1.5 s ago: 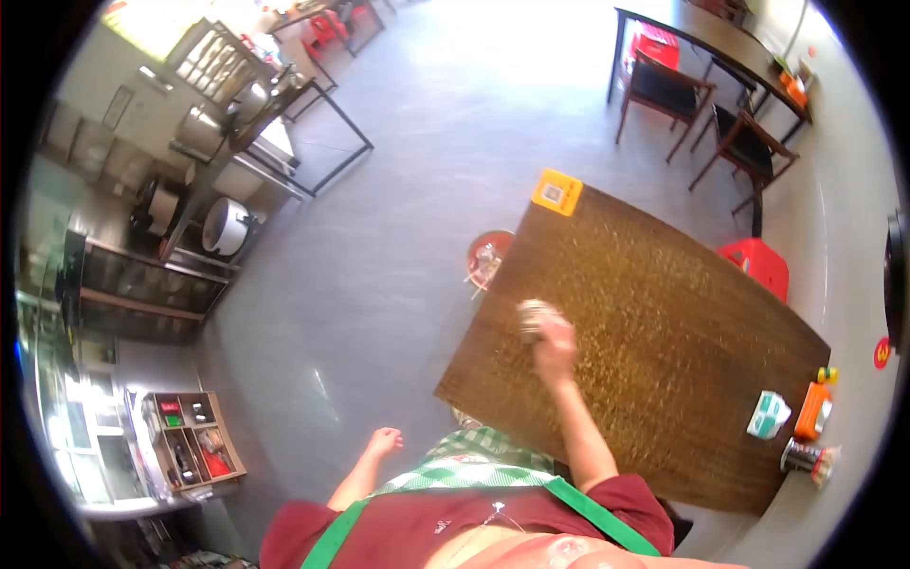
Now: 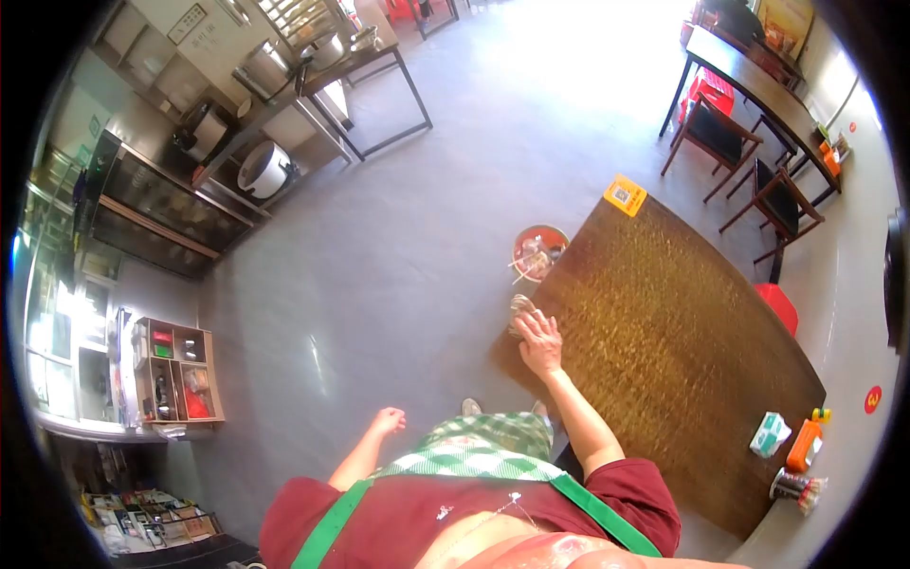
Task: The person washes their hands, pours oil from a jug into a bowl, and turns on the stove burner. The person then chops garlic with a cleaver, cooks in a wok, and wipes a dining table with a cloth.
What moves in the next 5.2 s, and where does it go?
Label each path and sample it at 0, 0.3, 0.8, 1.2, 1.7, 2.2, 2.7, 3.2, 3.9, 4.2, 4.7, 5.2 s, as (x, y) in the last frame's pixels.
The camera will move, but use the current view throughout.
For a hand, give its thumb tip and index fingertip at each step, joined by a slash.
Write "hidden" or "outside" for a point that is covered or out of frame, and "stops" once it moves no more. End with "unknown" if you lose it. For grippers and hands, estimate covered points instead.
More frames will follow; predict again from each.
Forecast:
beige patterned cleaning cloth: (522, 314) (494, 350) (652, 435) (667, 437) (556, 360) (725, 469) (766, 430) (729, 304) (762, 340) (679, 214) (598, 232) (517, 362)
green and white tissue pack: (769, 434) (769, 434) (769, 434) (769, 434) (769, 434) (769, 434) (781, 443) (782, 454) stops
left hand: (402, 411)/(404, 414) (397, 408)/(399, 410) (409, 404)/(409, 405) (415, 394)/(415, 394) (418, 402)/(417, 401) (459, 381)/(455, 382) (473, 371)/(469, 375) (468, 379)/(467, 383) (464, 383)/(464, 388) (454, 410)/(454, 413) (440, 431)/(440, 433) (403, 462)/(403, 459)
right hand: (529, 340)/(520, 319) (496, 374)/(491, 355) (658, 445)/(660, 430) (644, 421)/(665, 417) (543, 372)/(544, 360) (718, 460)/(730, 456) (761, 434)/(772, 424) (713, 314)/(720, 301) (749, 336)/(759, 327) (669, 217)/(677, 196) (585, 252)/(580, 229) (511, 389)/(504, 370)

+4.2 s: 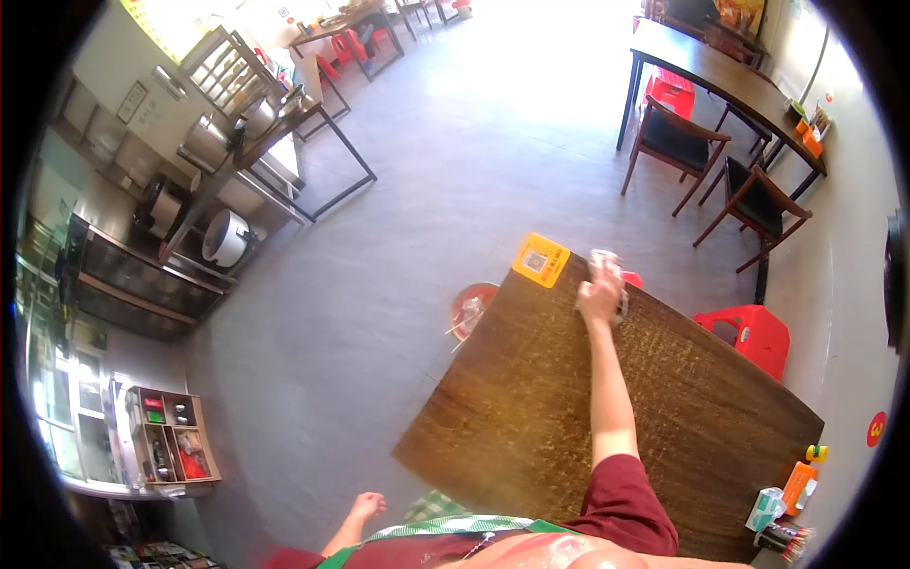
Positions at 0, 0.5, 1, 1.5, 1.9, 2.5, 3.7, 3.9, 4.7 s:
beige patterned cleaning cloth: (609, 279) (494, 325) (414, 468) (675, 543) (735, 567) (733, 511) (401, 496) (357, 547) (234, 528)
left hand: (380, 497)/(383, 498) (370, 514)/(373, 515) (351, 534)/(352, 532) (378, 507)/(376, 503) (374, 507)/(370, 505) (378, 522)/(376, 522) (358, 552)/(360, 550) (338, 552)/(343, 550) (232, 537)/(237, 534)
right hand: (595, 285)/(604, 257) (481, 349)/(470, 325) (416, 490)/(402, 475) (651, 560)/(665, 550) (731, 568)/(741, 565) (716, 517)/(731, 508) (393, 511)/(384, 502) (343, 540)/(342, 536) (226, 529)/(226, 524)

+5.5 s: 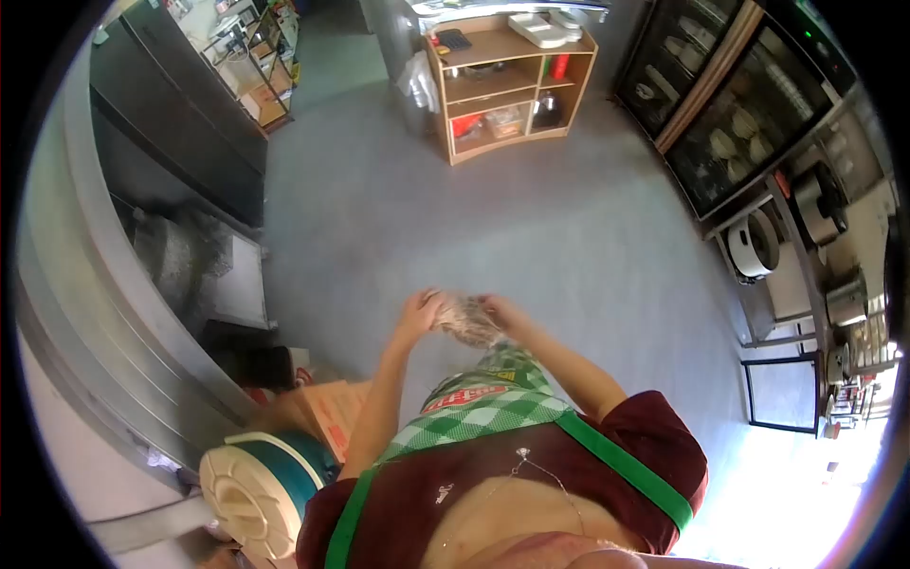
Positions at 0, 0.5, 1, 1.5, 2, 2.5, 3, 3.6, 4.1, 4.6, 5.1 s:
beige patterned cleaning cloth: (464, 319) (375, 130) (308, 67) (326, 33) (309, 15) outside outside outside outside outside outside
left hand: (442, 294)/(445, 297) (357, 104)/(359, 108) (307, 53)/(308, 56) (314, 26)/(315, 27) (299, 16)/(299, 18) outside/(321, 0) outside outside outside outside outside
right hand: (481, 304)/(469, 300) (408, 144)/(410, 141) (318, 72)/(321, 76) (336, 31)/(339, 35) (318, 5)/(320, 9) outside outside outside outside outside outside

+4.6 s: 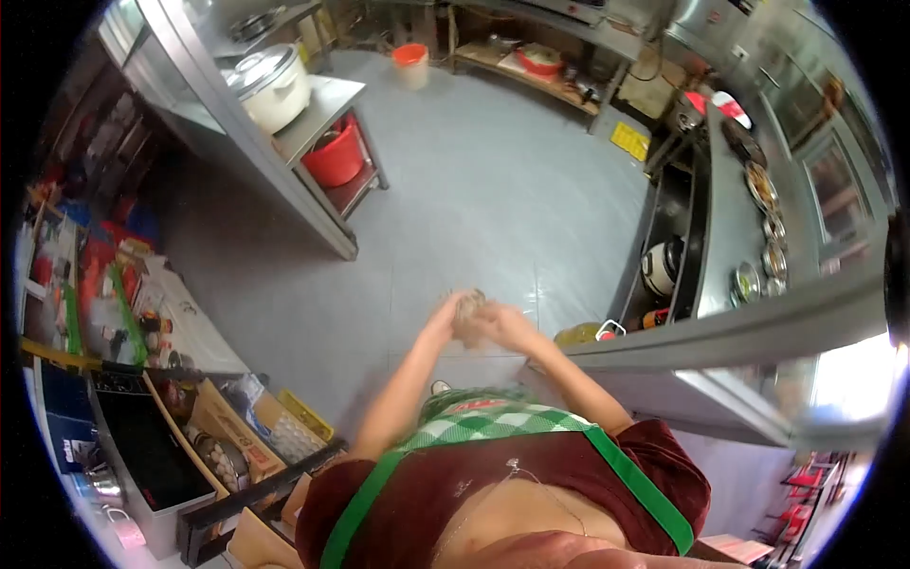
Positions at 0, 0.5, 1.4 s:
beige patterned cleaning cloth: (468, 317) (462, 160) (404, 51)
left hand: (465, 291)/(477, 297) (465, 140)/(468, 146) (404, 47)/(404, 52)
right hand: (481, 328)/(477, 320) (570, 199)/(575, 197) (527, 112)/(531, 112)

